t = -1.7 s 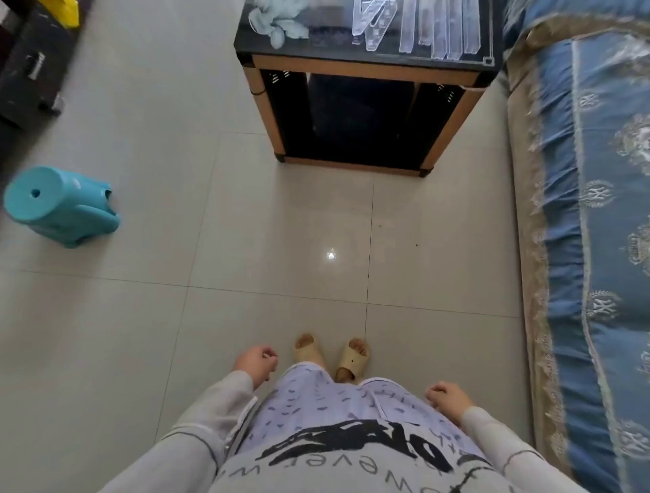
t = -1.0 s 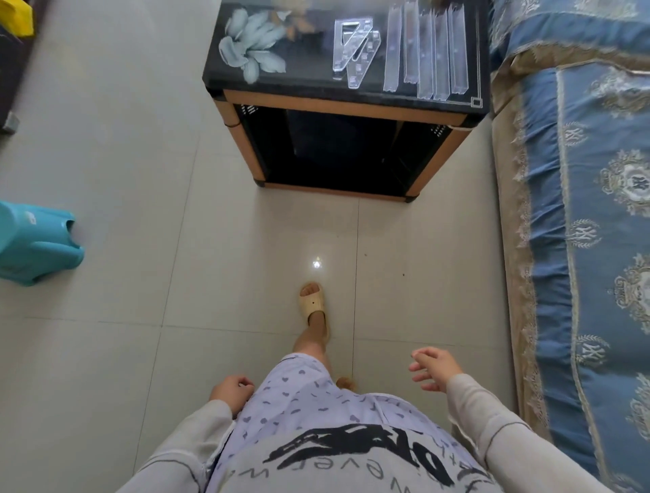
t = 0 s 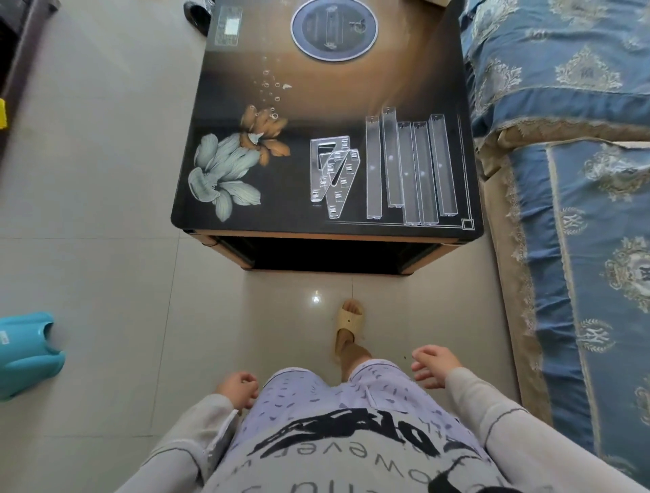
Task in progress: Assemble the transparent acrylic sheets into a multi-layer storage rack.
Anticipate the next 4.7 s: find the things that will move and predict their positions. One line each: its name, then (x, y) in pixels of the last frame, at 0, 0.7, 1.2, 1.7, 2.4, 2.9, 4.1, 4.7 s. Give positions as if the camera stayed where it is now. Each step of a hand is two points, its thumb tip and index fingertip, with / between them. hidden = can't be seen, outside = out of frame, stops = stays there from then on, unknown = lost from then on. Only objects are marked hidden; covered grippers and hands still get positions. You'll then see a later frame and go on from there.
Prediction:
clear triangular acrylic side panel: (325, 165) (325, 165) (325, 165) (324, 160) (297, 181) (284, 186) (270, 171) (271, 167)
long clear acrylic shelf strip: (374, 167) (374, 167) (374, 167) (374, 167) (374, 167) (376, 164) (343, 204) (341, 200)
left hand: (250, 386)/(256, 386) (281, 296)/(289, 292) (306, 207)/(305, 209) (333, 171)/(319, 161) (307, 196)/(300, 187) (283, 200)/(283, 197) (273, 175)/(278, 185) (274, 174)/(275, 185)
right hand: (415, 354)/(413, 357) (420, 297)/(419, 296) (396, 275)/(394, 274) (388, 283)/(385, 283) (368, 174)/(360, 171) (368, 159)/(372, 155) (331, 209)/(321, 191) (328, 202)/(318, 187)

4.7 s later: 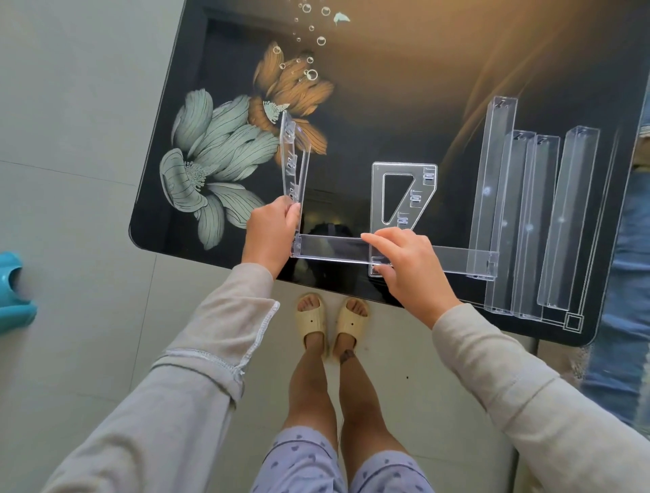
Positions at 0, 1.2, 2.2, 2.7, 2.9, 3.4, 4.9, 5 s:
clear triangular acrylic side panel: (295, 178) (291, 176) (286, 175) (283, 176) (274, 175) (270, 171) (263, 164) (263, 165)
clear triangular acrylic side panel: (400, 208) (400, 208) (400, 208) (400, 208) (398, 213) (409, 202) (468, 208) (471, 205)
long clear acrylic shelf strip: (396, 256) (393, 249) (380, 251) (371, 256) (366, 252) (363, 249) (346, 238) (346, 238)
left hand: (297, 198)/(296, 211) (290, 195)/(288, 210) (283, 237)/(283, 242) (278, 231)/(271, 243) (272, 231)/(265, 243) (270, 230)/(264, 244) (422, 251)/(421, 226) (422, 251)/(422, 226)
right hand: (376, 263)/(365, 233) (379, 262)/(359, 231) (372, 259)/(350, 223) (406, 204)/(425, 189) (405, 187)/(443, 194) (413, 186)/(445, 186) (477, 211)/(468, 213) (479, 207)/(471, 206)

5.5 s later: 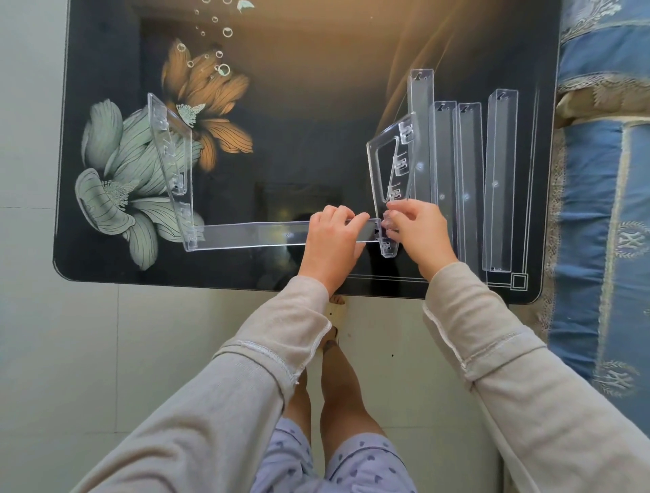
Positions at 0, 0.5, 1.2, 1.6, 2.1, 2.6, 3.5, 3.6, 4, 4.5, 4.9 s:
long clear acrylic shelf strip: (422, 161) (422, 161) (422, 161) (422, 161) (422, 161) (423, 165) (313, 162) (300, 196) (288, 207) (290, 212) (290, 214)
left hand: (362, 236)/(363, 206) (361, 243)/(366, 217) (362, 242)/(365, 222) (361, 244)/(364, 227) (358, 249)/(361, 233) (361, 257)/(364, 219) (177, 233)/(165, 206) (176, 237)/(169, 211) (171, 226)/(179, 203) (172, 219)/(191, 209) (174, 206)/(191, 214)
right hand: (393, 213)/(382, 205) (391, 201)/(378, 205) (388, 195)/(380, 205) (389, 196)/(381, 206) (386, 203)/(381, 223) (424, 169)/(426, 165) (327, 194)/(328, 194) (306, 215)/(297, 189) (301, 231)/(285, 195) stops

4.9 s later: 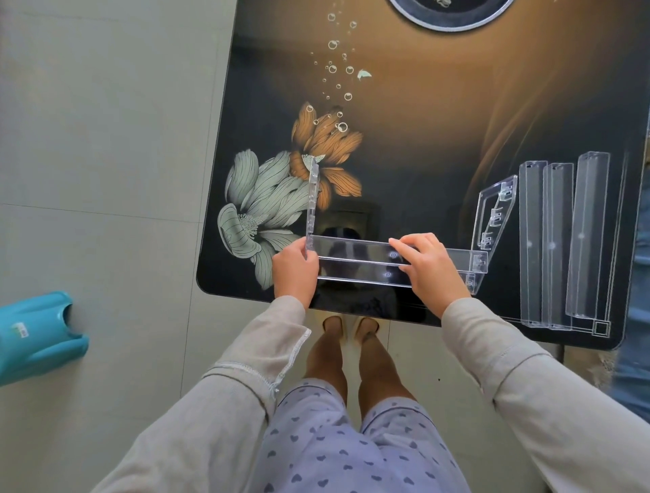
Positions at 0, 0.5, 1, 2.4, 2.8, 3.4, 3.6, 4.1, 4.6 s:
long clear acrylic shelf strip: (531, 244) (531, 244) (531, 244) (534, 234) (537, 230) (411, 223) (402, 230) stops
left hand: (307, 244)/(316, 249) (311, 237)/(311, 245) (313, 237)/(311, 243) (314, 235)/(309, 227) (310, 226)/(310, 223) (306, 232)/(305, 217) (306, 230)/(304, 216) (307, 230)/(305, 215) (312, 215)/(311, 225)
right hand: (407, 268)/(396, 240) (410, 267)/(408, 240) (491, 267)/(486, 261) (543, 239)/(538, 236) (543, 235)/(535, 239) (419, 237)/(415, 233) (401, 248)/(396, 241) stops

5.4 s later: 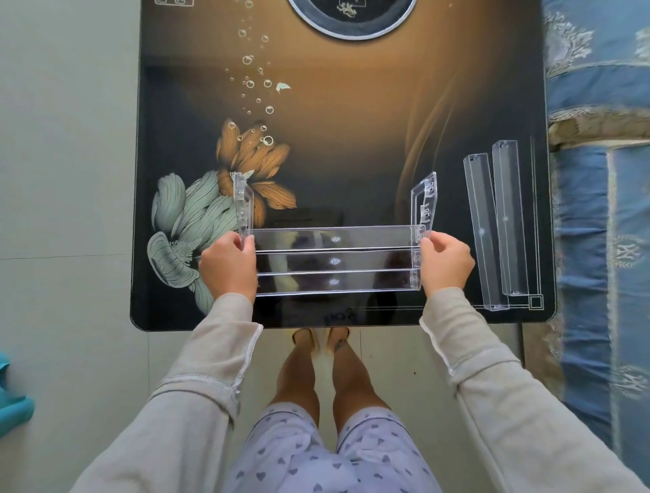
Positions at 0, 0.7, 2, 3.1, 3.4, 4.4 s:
long clear acrylic shelf strip: (485, 232) (485, 232) (490, 200) (336, 210) stops
left hand: (246, 233)/(246, 246) (247, 235)/(245, 238) (245, 242)/(244, 243) (224, 222)/(240, 205) (229, 221)/(242, 202) (234, 219)/(231, 202)
right hand: (429, 237)/(424, 233) (427, 235)/(426, 232) (478, 202)/(480, 209) (329, 223)/(307, 195) (322, 223)/(303, 194) (321, 222)/(304, 193)

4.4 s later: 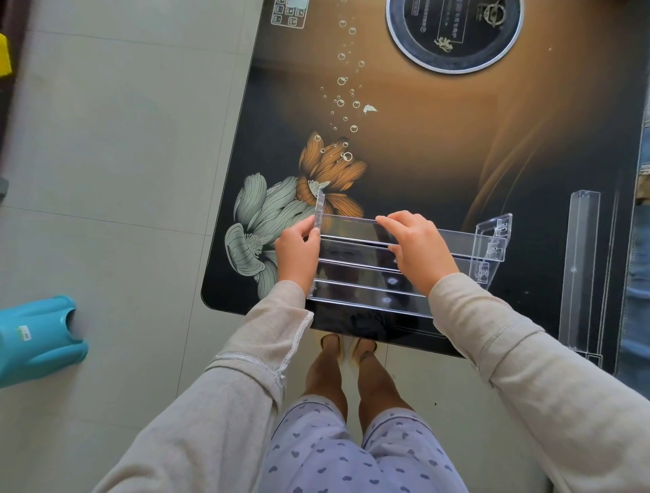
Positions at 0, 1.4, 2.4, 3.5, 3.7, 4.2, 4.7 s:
clear triangular acrylic side panel: (317, 239) (319, 237) (322, 236) (327, 246) stops
clear triangular acrylic side panel: (486, 259) (493, 267) (506, 268) (527, 265) stops
long clear acrylic shelf strip: (577, 269) (577, 269) (577, 269) (561, 189) (479, 200) (422, 218) (426, 222)
left hand: (313, 226)/(311, 210) (326, 218)/(318, 214) (324, 223)/(317, 216) (328, 228)/(324, 212) (325, 219)/(324, 203) (313, 216)/(321, 201) (325, 208)/(327, 202)
right hand: (390, 243)/(379, 213) (506, 251)/(501, 245) (495, 254)/(496, 248) (556, 217)/(575, 187) (476, 221)/(478, 181) (425, 231)/(419, 200) (429, 232)/(421, 202)

